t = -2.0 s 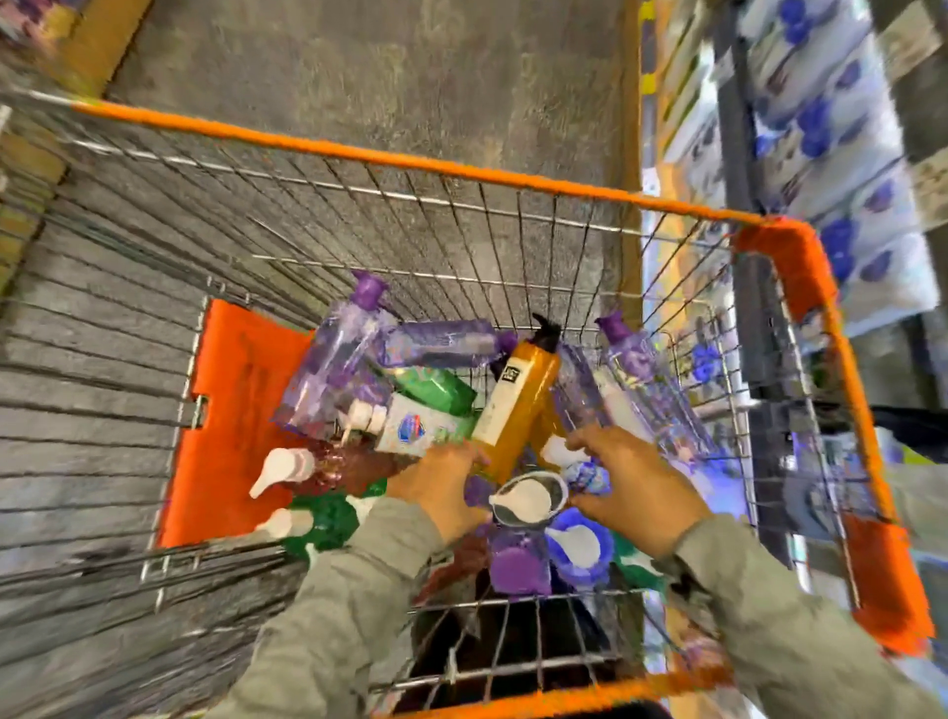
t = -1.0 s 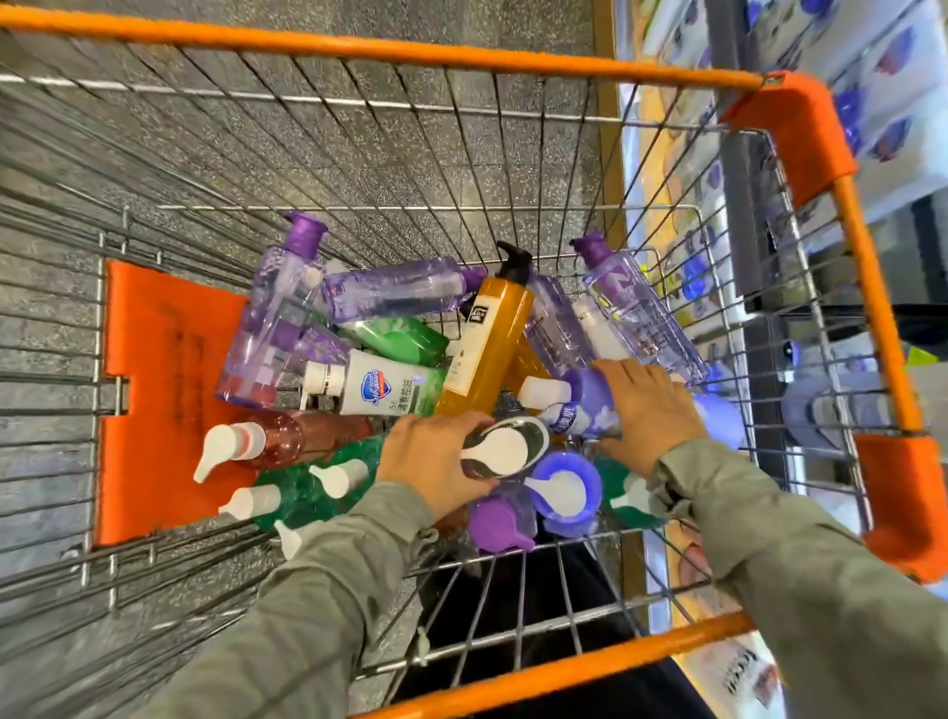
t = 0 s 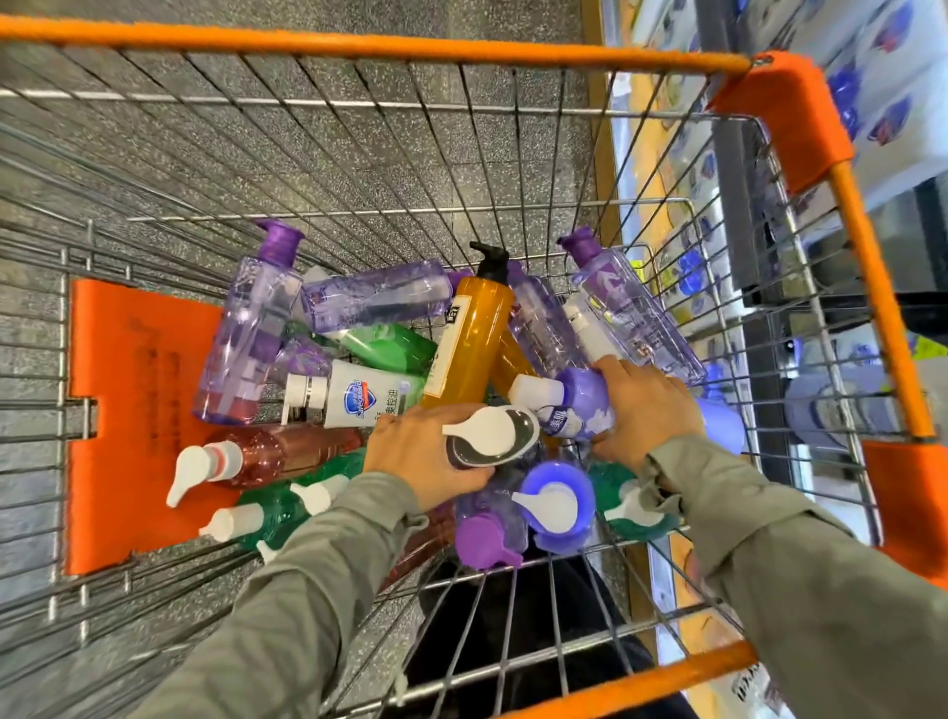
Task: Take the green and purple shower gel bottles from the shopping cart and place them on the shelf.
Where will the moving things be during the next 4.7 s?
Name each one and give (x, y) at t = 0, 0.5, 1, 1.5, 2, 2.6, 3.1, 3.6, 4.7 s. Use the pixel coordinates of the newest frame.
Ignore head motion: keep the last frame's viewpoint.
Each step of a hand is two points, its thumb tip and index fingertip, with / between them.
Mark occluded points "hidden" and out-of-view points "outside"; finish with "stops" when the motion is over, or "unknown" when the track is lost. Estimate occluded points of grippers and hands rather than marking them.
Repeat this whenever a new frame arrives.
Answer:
green and white Safeguard pump bottle: (492, 439) (495, 438) (500, 371) (506, 330) (488, 290) (420, 348) hidden hidden hidden
purple floral bottle with white pump and gold label: (622, 411) (611, 407) (597, 354) (611, 327) (590, 313) (644, 364) hidden hidden hidden
left hand: (494, 467)/(488, 399) (507, 463)/(496, 403) (514, 403)/(487, 351) (515, 350)/(489, 293) (481, 244)/(471, 249) (447, 137)/(444, 160) unknown
right hand: (582, 446)/(594, 368) (578, 438)/(588, 365) (575, 405)/(597, 323) (580, 369)/(605, 305) (555, 327)/(584, 282) (545, 350)/(639, 235) unknown

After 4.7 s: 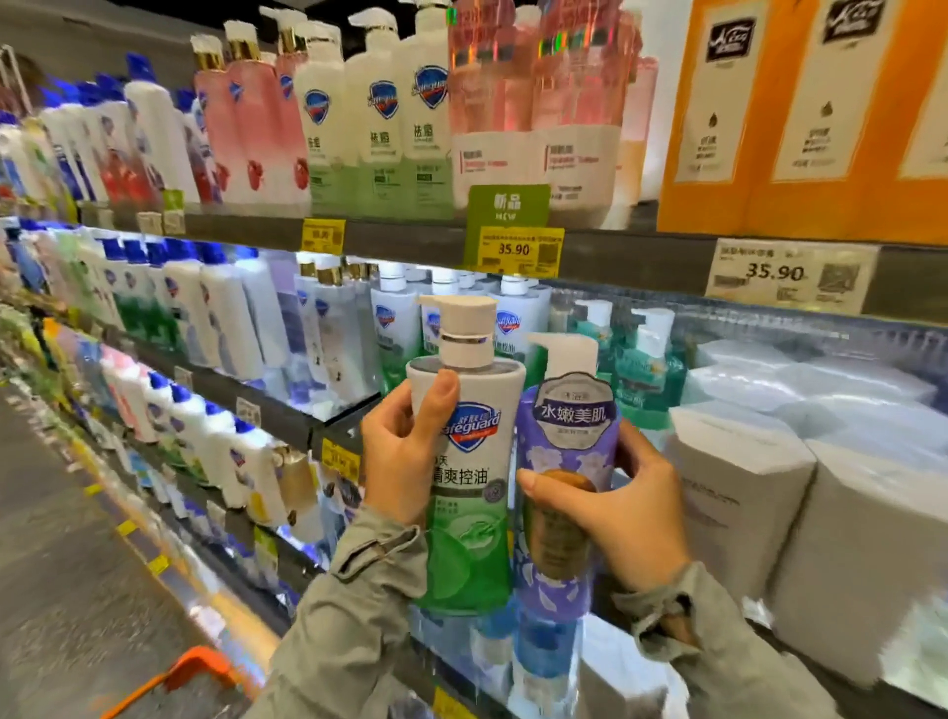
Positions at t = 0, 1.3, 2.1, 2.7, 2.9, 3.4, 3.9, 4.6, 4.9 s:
green and white Safeguard pump bottle: (465, 474) (495, 398) (501, 382) (504, 364) stops
purple floral bottle with white pump and gold label: (561, 489) (554, 419) (566, 425) (565, 416) (566, 414) (559, 416) (557, 420) (676, 464) outside
left hand: (466, 370)/(466, 388) (494, 360)/(479, 343) (519, 415)/(474, 379) (519, 387)/(464, 355) (521, 390)/(469, 361) (517, 395)/(471, 366) (519, 448)/(513, 416) (565, 524)/(585, 479) (748, 650)/(770, 605)
right hand: (512, 489)/(558, 426) (523, 432)/(571, 379) (529, 427)/(589, 395) (525, 416)/(586, 393) (526, 414)/(585, 394) (521, 424)/(573, 394) (516, 427)/(573, 395) (608, 491)/(695, 416) outside

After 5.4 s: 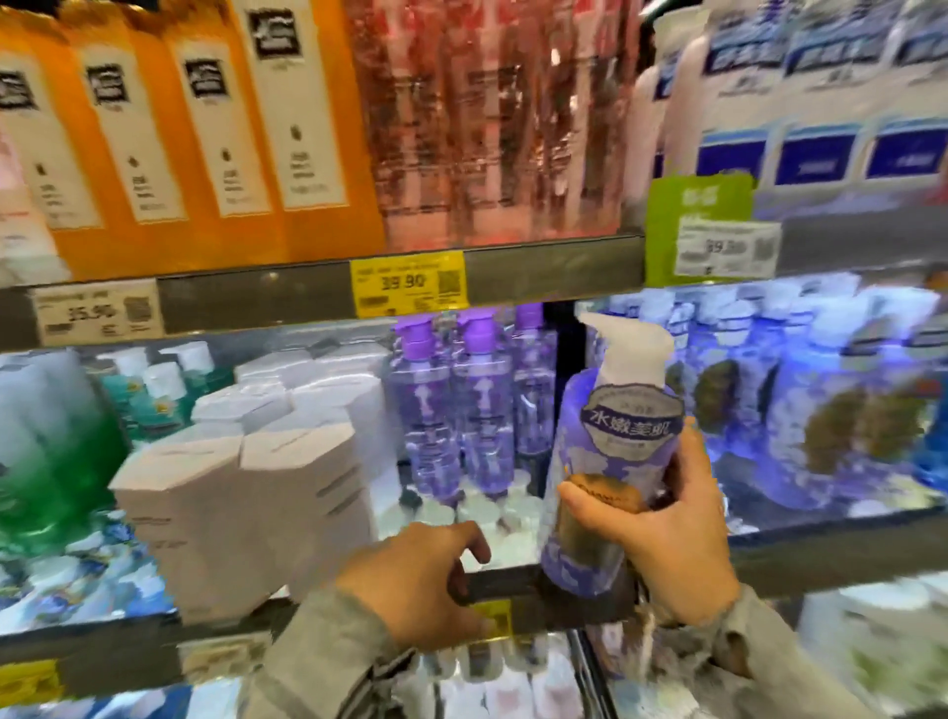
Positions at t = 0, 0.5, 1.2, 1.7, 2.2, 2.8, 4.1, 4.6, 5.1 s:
purple floral bottle with white pump and gold label: (607, 467) (683, 437) (702, 429) (763, 432) (755, 421) (755, 410) (759, 404) stops
left hand: (505, 622)/(497, 552) (584, 547)/(569, 510) (634, 522)/(617, 499) (673, 506)/(644, 487) (677, 509)/(650, 492) (677, 501)/(651, 483) (749, 514)/(721, 498) (764, 480)/(730, 499) (742, 460)/(719, 496)
right hand: (546, 501)/(614, 430) (634, 461)/(691, 418) (671, 453)/(703, 402) (729, 458)/(750, 402) (721, 459)/(783, 413) (743, 457)/(779, 416) (852, 418)/(835, 435) (866, 424)/(846, 452) (818, 457)/(794, 466)

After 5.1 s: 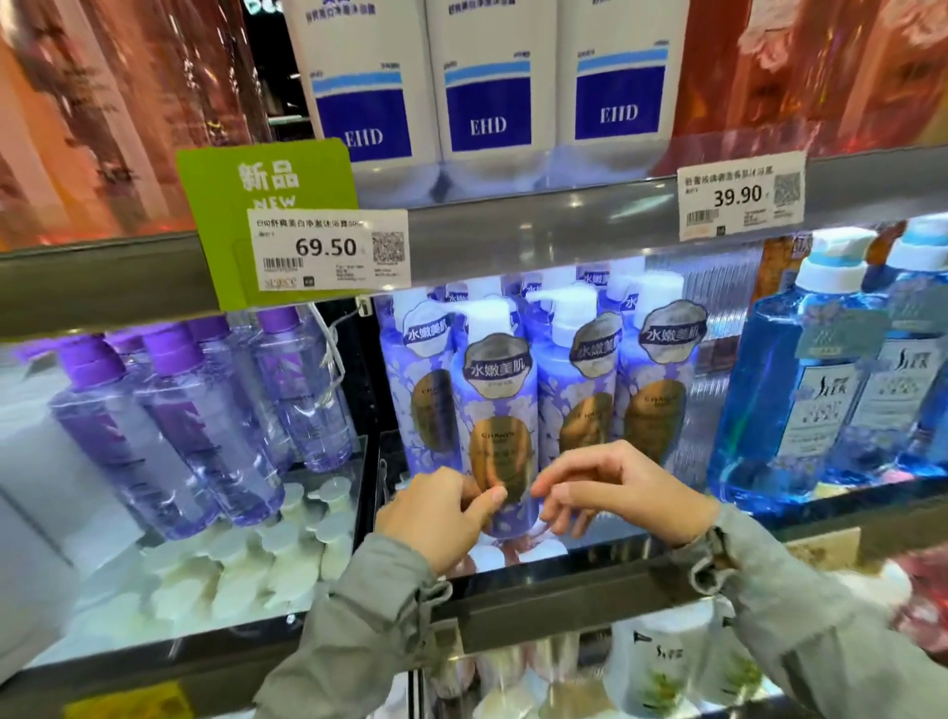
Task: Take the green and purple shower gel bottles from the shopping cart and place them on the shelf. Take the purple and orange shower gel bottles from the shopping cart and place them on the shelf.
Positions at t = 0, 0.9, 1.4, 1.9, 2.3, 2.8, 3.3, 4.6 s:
left hand: (501, 482)/(479, 522) (409, 544)/(390, 532) (339, 583)/(315, 559) outside outside unknown
right hand: (546, 488)/(533, 495) (468, 477)/(452, 455) (335, 574)/(331, 533) outside outside unknown

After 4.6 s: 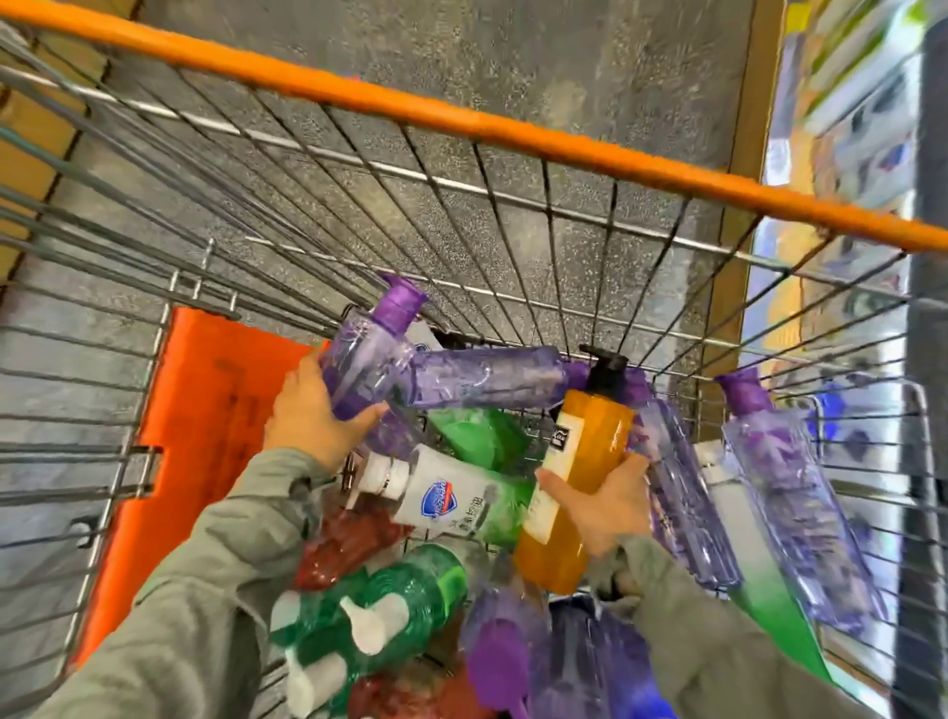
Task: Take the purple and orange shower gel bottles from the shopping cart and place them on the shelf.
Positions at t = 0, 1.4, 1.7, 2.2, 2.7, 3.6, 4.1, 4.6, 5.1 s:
clear purple bottle with purple pump: (360, 371) (321, 416) (312, 445) hidden hidden hidden hidden hidden hidden
orange bottle with black pump: (573, 482) (563, 488) (596, 555) hidden hidden hidden hidden hidden hidden
left hand: (384, 412)/(320, 356) (372, 454)/(291, 375) (380, 506)/(267, 390) unknown
right hand: (538, 476)/(609, 459) (500, 512)/(586, 454) (502, 590)/(630, 480) unknown

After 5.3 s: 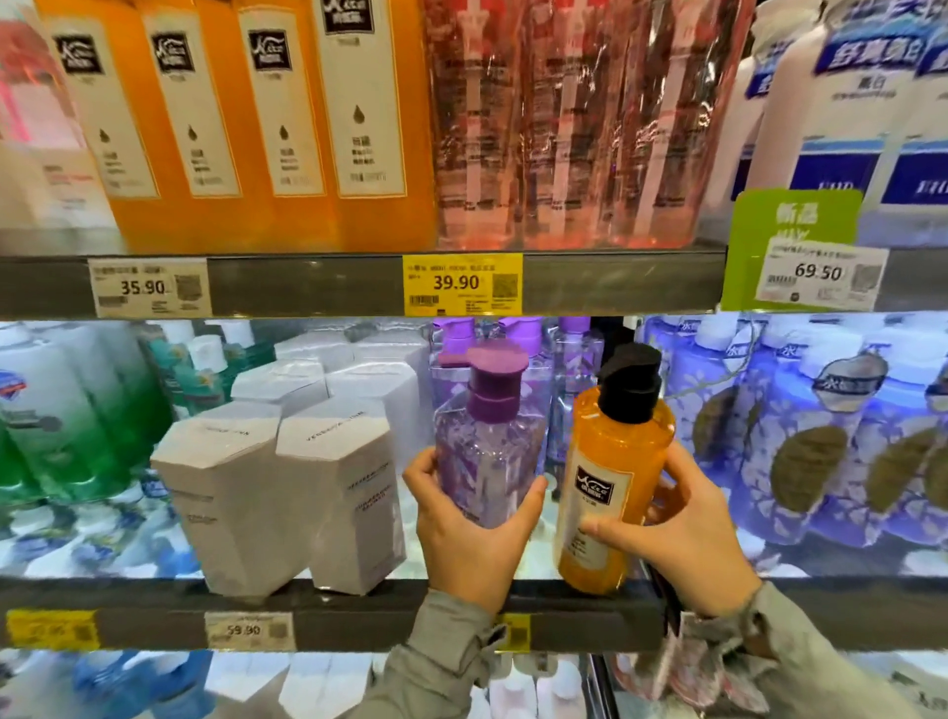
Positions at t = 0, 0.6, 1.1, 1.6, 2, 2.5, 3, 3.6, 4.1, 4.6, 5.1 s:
clear purple bottle with purple pump: (487, 463) (493, 452) (484, 476) (543, 464) (588, 444) (598, 437) (594, 419) (596, 409) (594, 390) stops
orange bottle with black pump: (612, 479) (617, 480) (614, 483) (639, 488) (688, 484) (697, 482) (694, 483) (697, 482) (704, 481) (623, 482) (470, 482)
left hand: (551, 489)/(459, 445) (555, 488)/(466, 443) (503, 515)/(468, 454) (563, 500)/(526, 455) (594, 479)/(562, 446) (588, 505)/(567, 477) (587, 470)/(548, 456) (587, 455)/(561, 477) (586, 473)/(562, 492) (522, 514)/(488, 530) (368, 539)/(351, 534)
right hand: (579, 527)/(608, 454) (596, 526)/(613, 453) (591, 526)/(615, 454) (615, 537)/(635, 470) (677, 528)/(680, 457) (673, 524)/(690, 458) (672, 529)/(690, 463) (668, 526)/(688, 459) (674, 526)/(695, 463) (605, 543)/(613, 466) (470, 581)/(470, 438)

